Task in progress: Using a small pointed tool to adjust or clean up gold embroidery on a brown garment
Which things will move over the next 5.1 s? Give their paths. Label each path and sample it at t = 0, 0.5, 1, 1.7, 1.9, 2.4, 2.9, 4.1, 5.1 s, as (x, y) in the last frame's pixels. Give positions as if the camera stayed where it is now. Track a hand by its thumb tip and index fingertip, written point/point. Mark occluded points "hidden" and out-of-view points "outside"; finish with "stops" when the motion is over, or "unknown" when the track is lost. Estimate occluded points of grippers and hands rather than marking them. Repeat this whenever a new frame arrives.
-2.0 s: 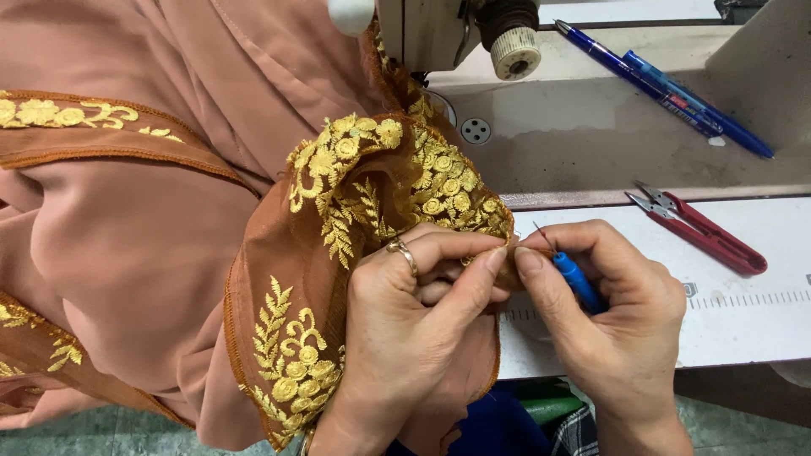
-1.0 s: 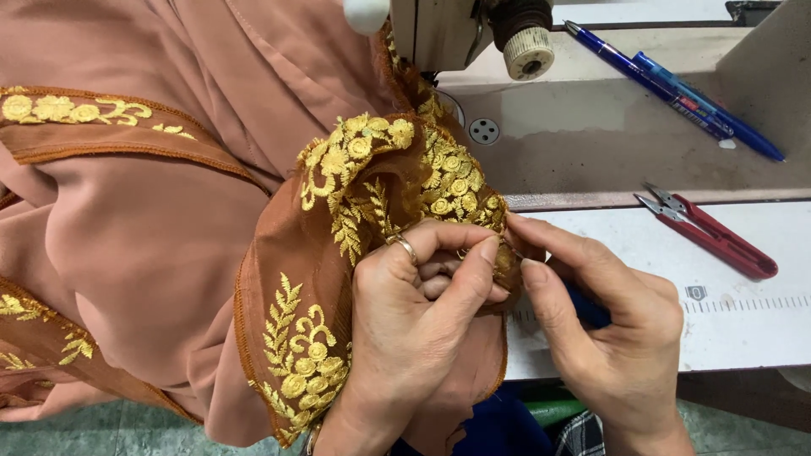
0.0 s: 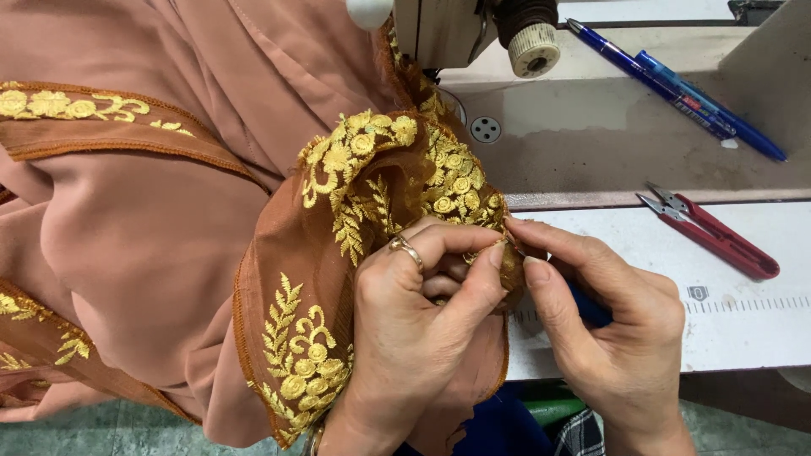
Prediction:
blue-handled seam ripper: (579, 298) (580, 299) (584, 300) (583, 302) (583, 306) (581, 275) (581, 264) (579, 302) (580, 301)
left hand: (500, 255)/(500, 249) (511, 259)/(506, 249) (499, 255)/(501, 257) (508, 257)/(514, 256) (507, 260)/(518, 266) (510, 256)/(510, 266) (511, 260)/(510, 267) (491, 241)/(494, 248) (492, 246)/(496, 252)
right hand: (534, 264)/(522, 227) (534, 268)/(525, 232) (540, 267)/(519, 234) (534, 268)/(515, 237) (533, 268)/(519, 247) (539, 257)/(543, 227) (537, 250)/(546, 248) (527, 268)/(515, 228) (530, 261)/(515, 229)

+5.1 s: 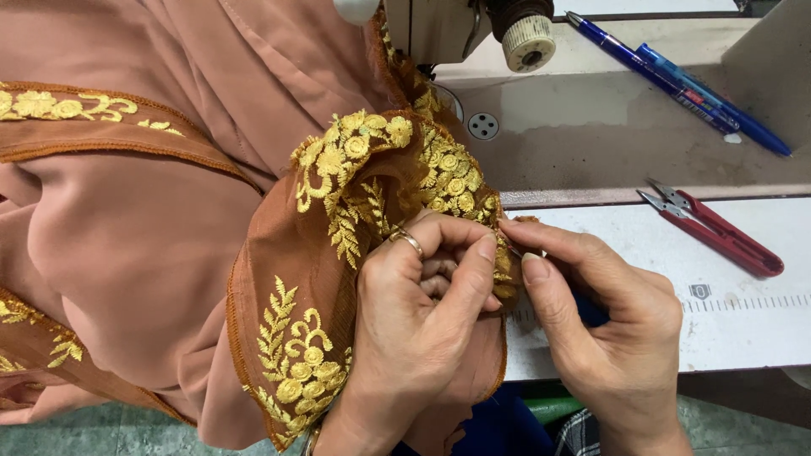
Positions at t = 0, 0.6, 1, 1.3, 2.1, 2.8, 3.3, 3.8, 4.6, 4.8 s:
left hand: (491, 246)/(495, 252) (492, 245)/(495, 256) (496, 247)/(500, 257) (493, 243)/(495, 256) (498, 250)/(500, 266) (503, 267)/(505, 277) (498, 256)/(495, 268) (494, 250)/(491, 259) stops
right hand: (530, 261)/(515, 228) (529, 262)/(514, 229) (529, 261)/(513, 229) (529, 261)/(511, 229) (531, 262)/(516, 234) (525, 256)/(527, 279) (534, 262)/(505, 221) (534, 264)/(516, 224) (533, 266)/(510, 231) (531, 264)/(511, 230)

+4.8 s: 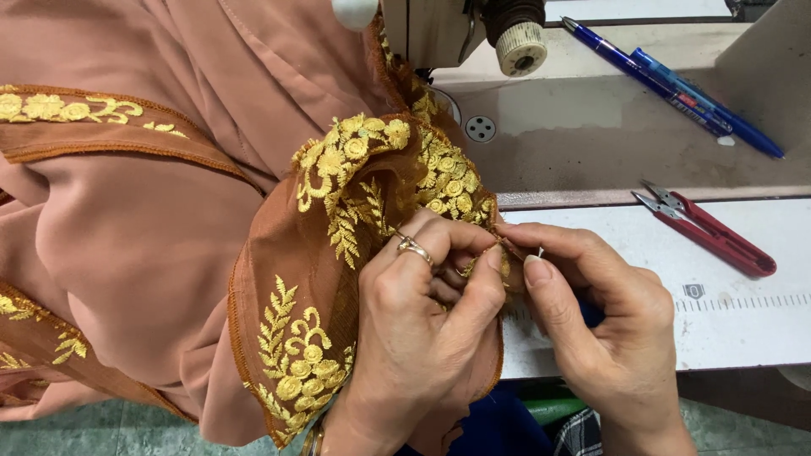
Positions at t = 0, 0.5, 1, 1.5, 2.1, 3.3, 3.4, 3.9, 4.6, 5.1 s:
blue-handled seam ripper: (584, 307) (586, 307) (585, 306) (581, 303) (573, 298) (573, 260) (572, 260) (572, 260) (575, 317) (575, 315)
left hand: (494, 254)/(491, 260) (493, 256)/(494, 262) (493, 256)/(495, 262) (495, 256)/(498, 261) (503, 261)/(517, 267) (503, 251)/(489, 249) (521, 263)/(492, 234) (489, 246)/(487, 260) (480, 247)/(482, 258) (483, 249)/(487, 258)
right hand: (529, 265)/(510, 231) (532, 265)/(513, 235) (531, 266)/(509, 232) (529, 264)/(511, 233) (523, 259)/(509, 246) (519, 245)/(525, 240) (524, 249)/(525, 244) (526, 244)/(534, 223) (518, 276)/(501, 229) (519, 272)/(502, 231)

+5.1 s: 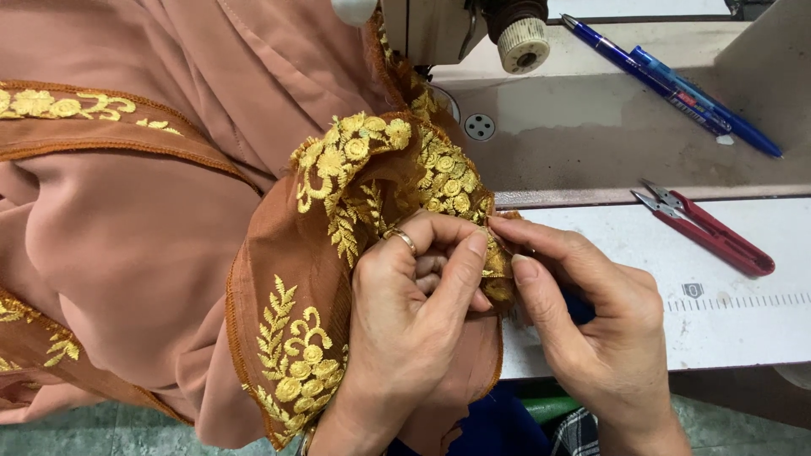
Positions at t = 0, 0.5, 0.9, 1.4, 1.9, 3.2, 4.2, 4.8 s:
blue-handled seam ripper: (574, 304) (574, 305) (574, 304) (569, 304) (566, 222) (572, 252) (574, 300) (576, 299)
left hand: (483, 240)/(487, 249) (485, 243)/(487, 254) (482, 244)/(486, 256) (489, 249)/(490, 264) (479, 240)/(486, 247) (502, 249)/(500, 249) (479, 239)/(483, 237) (484, 244)/(488, 244)
right hand: (519, 262)/(501, 223) (518, 265)/(503, 229) (520, 265)/(501, 229) (521, 261)/(504, 240) (561, 227)/(545, 192) (528, 238)/(539, 240) (517, 262)/(501, 221) (518, 259)/(501, 223)

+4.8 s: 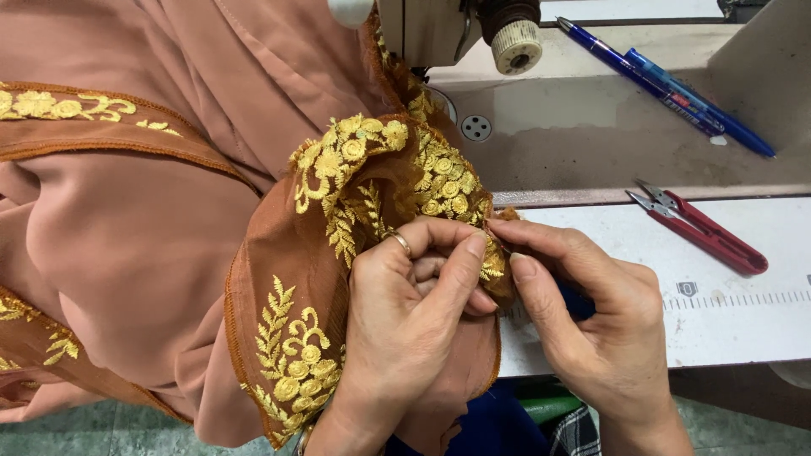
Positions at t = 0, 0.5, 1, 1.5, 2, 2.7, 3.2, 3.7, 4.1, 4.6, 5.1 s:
blue-handled seam ripper: (573, 300) (571, 299) (569, 295) (574, 295) (572, 292) (561, 293) (609, 253) (570, 249) (575, 245) (587, 258) (582, 261)
left hand: (482, 246)/(486, 246) (481, 247)/(486, 249) (475, 245)/(486, 250) (478, 245)/(487, 245) (476, 244)/(485, 244) (483, 253)/(495, 250) (481, 243)/(485, 247) (487, 246)/(490, 253) (485, 232)/(479, 220) (506, 268)/(501, 278) (534, 270)/(514, 237)
right hand: (516, 261)/(498, 225) (516, 260)/(499, 227) (514, 258)/(497, 226) (523, 254)/(503, 230) (518, 254)/(500, 233) (503, 256)/(502, 254) (564, 229)/(559, 186) (514, 242)/(527, 237) (525, 232)/(532, 238) (534, 247)/(534, 260) (534, 251)/(536, 257)

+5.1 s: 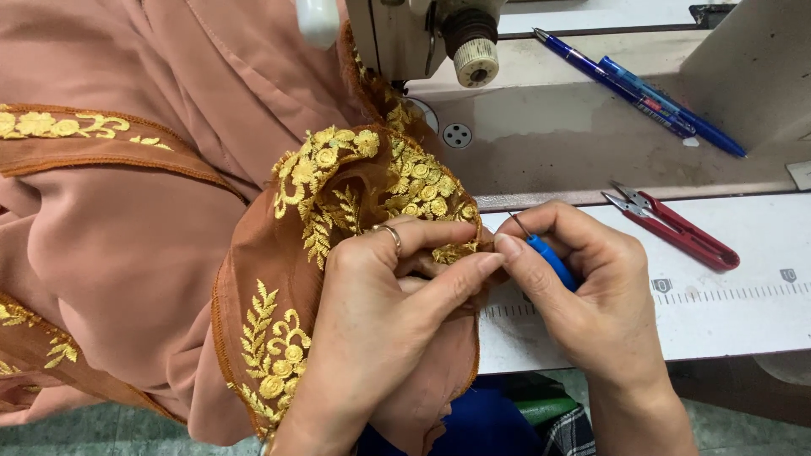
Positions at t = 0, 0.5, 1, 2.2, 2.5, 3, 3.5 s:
blue-handled seam ripper: (545, 252) (540, 253) (556, 253) (543, 294) stops
left hand: (496, 260)/(482, 231) (467, 238)/(470, 251) (462, 236)/(465, 249) (454, 239)/(461, 240) stops
right hand: (500, 244)/(504, 249) (496, 242)/(500, 244) (517, 248)/(524, 205) (491, 258)/(475, 222) stops

